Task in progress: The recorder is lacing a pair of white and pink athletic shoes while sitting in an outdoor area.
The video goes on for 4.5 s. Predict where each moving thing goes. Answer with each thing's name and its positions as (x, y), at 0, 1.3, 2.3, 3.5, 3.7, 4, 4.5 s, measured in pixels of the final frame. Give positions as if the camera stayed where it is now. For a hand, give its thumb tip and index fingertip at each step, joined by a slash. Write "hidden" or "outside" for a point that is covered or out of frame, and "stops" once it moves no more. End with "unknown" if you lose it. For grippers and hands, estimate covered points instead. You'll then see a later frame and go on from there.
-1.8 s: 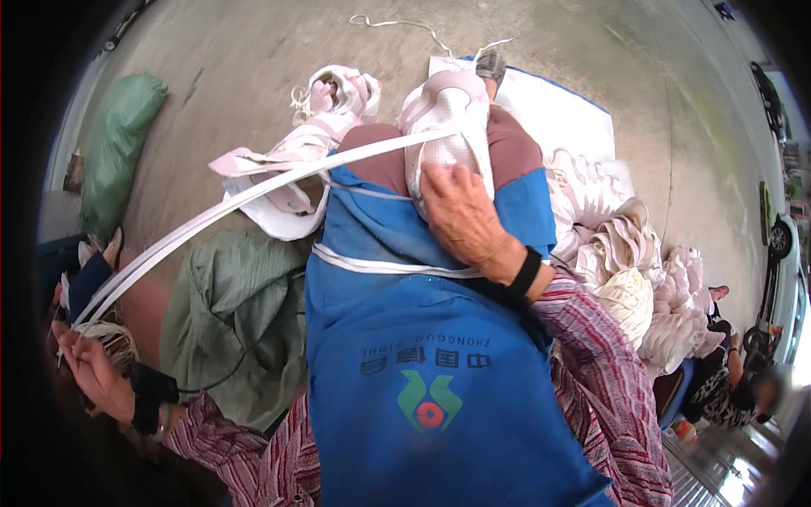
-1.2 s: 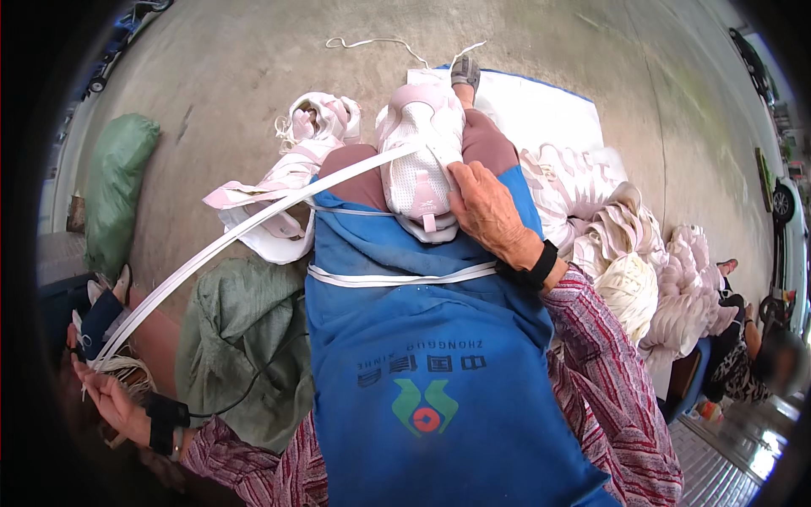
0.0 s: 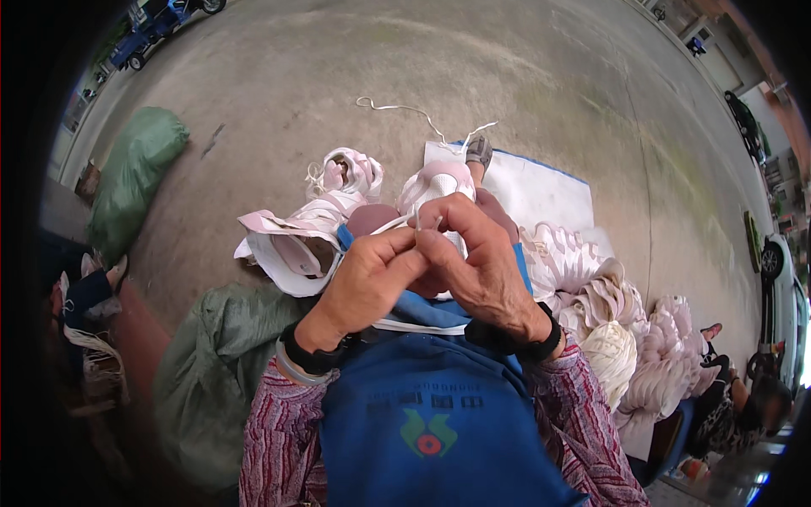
white flat shoelace: (403, 222) (405, 221) (437, 216) (435, 213) (431, 215) (445, 222) (486, 250)
left hand: (427, 249)/(441, 245) (224, 228)/(236, 212) (407, 222)/(399, 224) (442, 238)/(447, 240) (437, 234)/(444, 238) (440, 235)/(448, 238) (464, 279)/(467, 271)
right hand: (424, 236)/(426, 229) (517, 211)/(510, 202) (464, 207)/(463, 202) (460, 241)/(452, 236) (453, 247)/(446, 231) (453, 250)/(451, 230) (633, 194)/(607, 166)

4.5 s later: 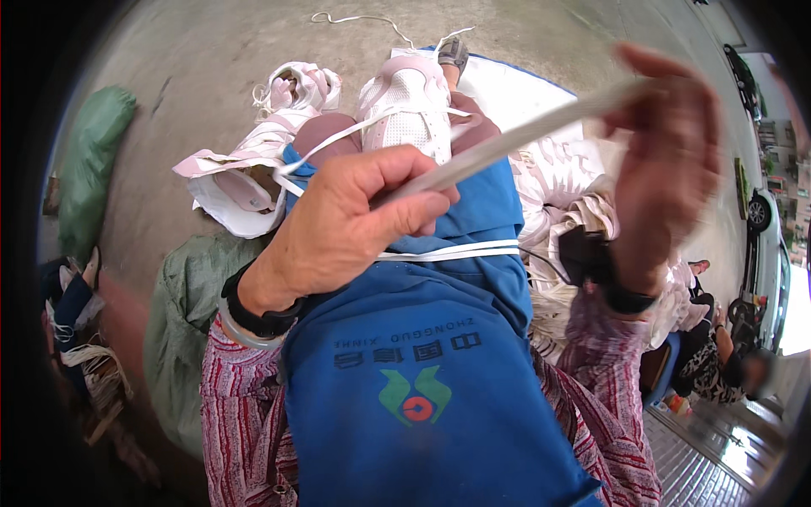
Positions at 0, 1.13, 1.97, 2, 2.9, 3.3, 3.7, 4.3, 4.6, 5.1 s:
white flat shoelace: (475, 158) (604, 227) hidden hidden (486, 297) (374, 103) (395, 110) (403, 116) stops
left hand: (444, 202)/(447, 190) (423, 127)/(444, 143) (543, 172)/(566, 127) (552, 177)/(574, 135) (412, 239)/(428, 224) (97, 288)/(104, 272) (280, 139)/(293, 129) (373, 133)/(364, 133) (368, 135)/(363, 134) (344, 101)/(348, 101)
right hand: (688, 106)/(649, 61) (791, 304)/(793, 282) unknown

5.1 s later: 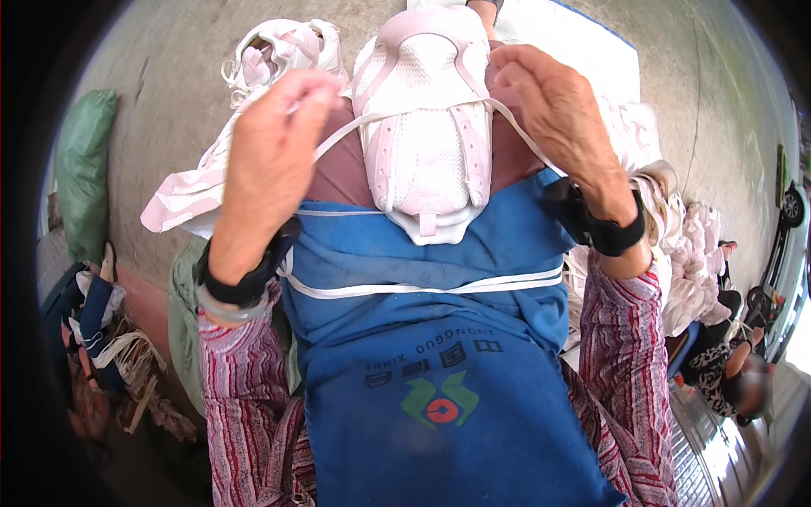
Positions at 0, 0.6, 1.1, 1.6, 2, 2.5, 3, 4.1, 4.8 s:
white and pink shoe upper: (424, 122) (424, 122) (424, 122) (424, 122) (425, 119) (429, 119) (432, 118) (440, 116) (445, 117)
white flat shoelace: (418, 108) (420, 109) (417, 102) (431, 102) (422, 103) (425, 102) (318, 134) (329, 124) (338, 108)
left hand: (324, 94)/(333, 89) (363, 139)/(362, 139) (368, 104)/(364, 107) (380, 93)/(369, 96) (382, 95)/(371, 97) (395, 97)/(381, 91) (422, 127)/(403, 86) (449, 110)/(423, 104) (450, 105)/(416, 100)
right hand: (509, 71)/(501, 61) (495, 124)/(486, 120) (468, 93)/(461, 89) (488, 109)/(488, 106) (466, 104)/(471, 98) (460, 105)/(468, 104) (463, 158)/(482, 114) (492, 125)/(465, 100) (476, 98)/(475, 98)

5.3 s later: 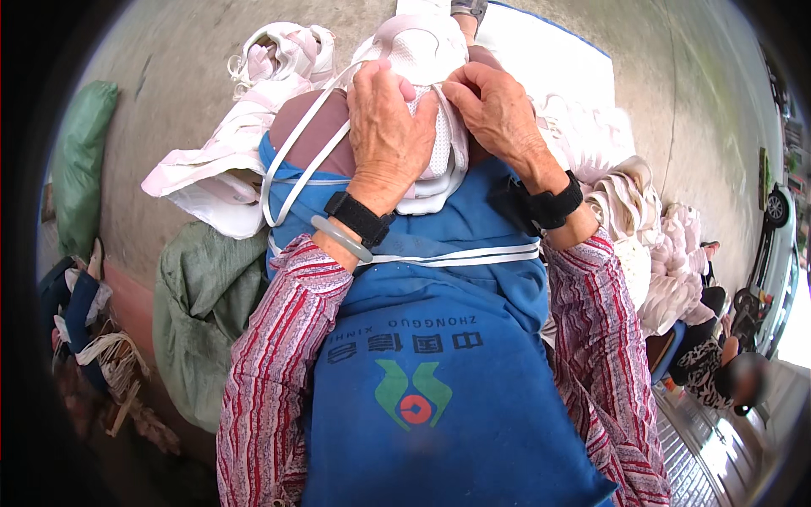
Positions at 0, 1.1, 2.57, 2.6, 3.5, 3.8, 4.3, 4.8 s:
white flat shoelace: (324, 101) (324, 97) (323, 104) (320, 104) (323, 103) (381, 97) (381, 97) (361, 89)
left hand: (430, 97)/(402, 92) (425, 97)/(404, 93) (400, 113)/(393, 96) (397, 113)/(390, 91) (377, 117)/(375, 68) (360, 113)/(374, 83) (374, 117)/(375, 84) (388, 185)/(380, 124)
right hand: (450, 84)/(455, 91) (443, 116)/(453, 104) (438, 117)/(434, 107) (433, 115)/(428, 108) (396, 104)/(410, 101) (393, 106)/(406, 102) (402, 112)/(406, 106) (415, 63)/(420, 70)

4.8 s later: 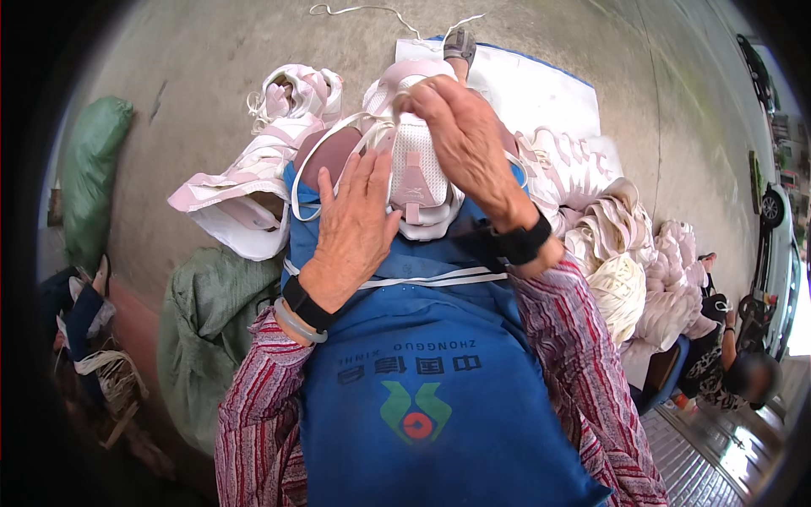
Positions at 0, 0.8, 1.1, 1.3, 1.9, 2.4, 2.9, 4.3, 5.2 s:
white and pink shoe upper: (416, 150) (411, 135) (411, 135) (411, 135) (418, 139) (415, 130) (414, 135) (409, 140) (410, 141)
white flat shoelace: (374, 124) (488, 204) (436, 202) (468, 161) (461, 159) (455, 158) (452, 155) (409, 185) (355, 151)
left hand: (394, 212)/(388, 156) (444, 146)/(466, 176) (443, 221)/(439, 252) (438, 235)/(436, 258) (394, 126)/(387, 123) (374, 116)/(375, 120) (376, 123)/(376, 130) (409, 191)/(417, 211) (301, 164)/(340, 194)
right hand: (417, 102)/(420, 108) (700, 274)/(681, 300) (460, 178)/(458, 181) (405, 199)/(414, 205) (399, 200)/(402, 210) (397, 190)/(395, 204) (428, 224)/(423, 238) (441, 149)/(444, 129) (443, 155)/(439, 126)

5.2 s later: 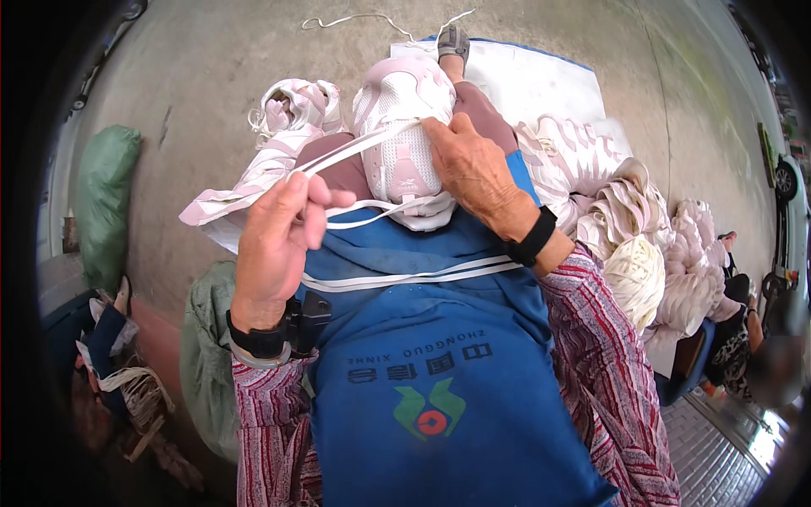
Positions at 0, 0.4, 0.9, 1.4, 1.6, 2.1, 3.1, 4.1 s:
white flat shoelace: (342, 152) (377, 218) (403, 187) (393, 231) (391, 230) (427, 208) (449, 261) (398, 170)
left hand: (292, 170)/(332, 194) (249, 169)/(284, 179) (223, 153)/(233, 144) (222, 157)/(237, 166) (228, 160)/(239, 179) (244, 184)/(254, 195) (434, 259)/(428, 251) (402, 178)/(398, 170)
right hand: (438, 150)/(431, 122) (466, 130)/(463, 126) (557, 141)/(538, 139) (518, 151)/(487, 150) (502, 154)/(479, 150) (583, 155)/(565, 142) (433, 185)/(427, 180) (378, 291)/(375, 279)

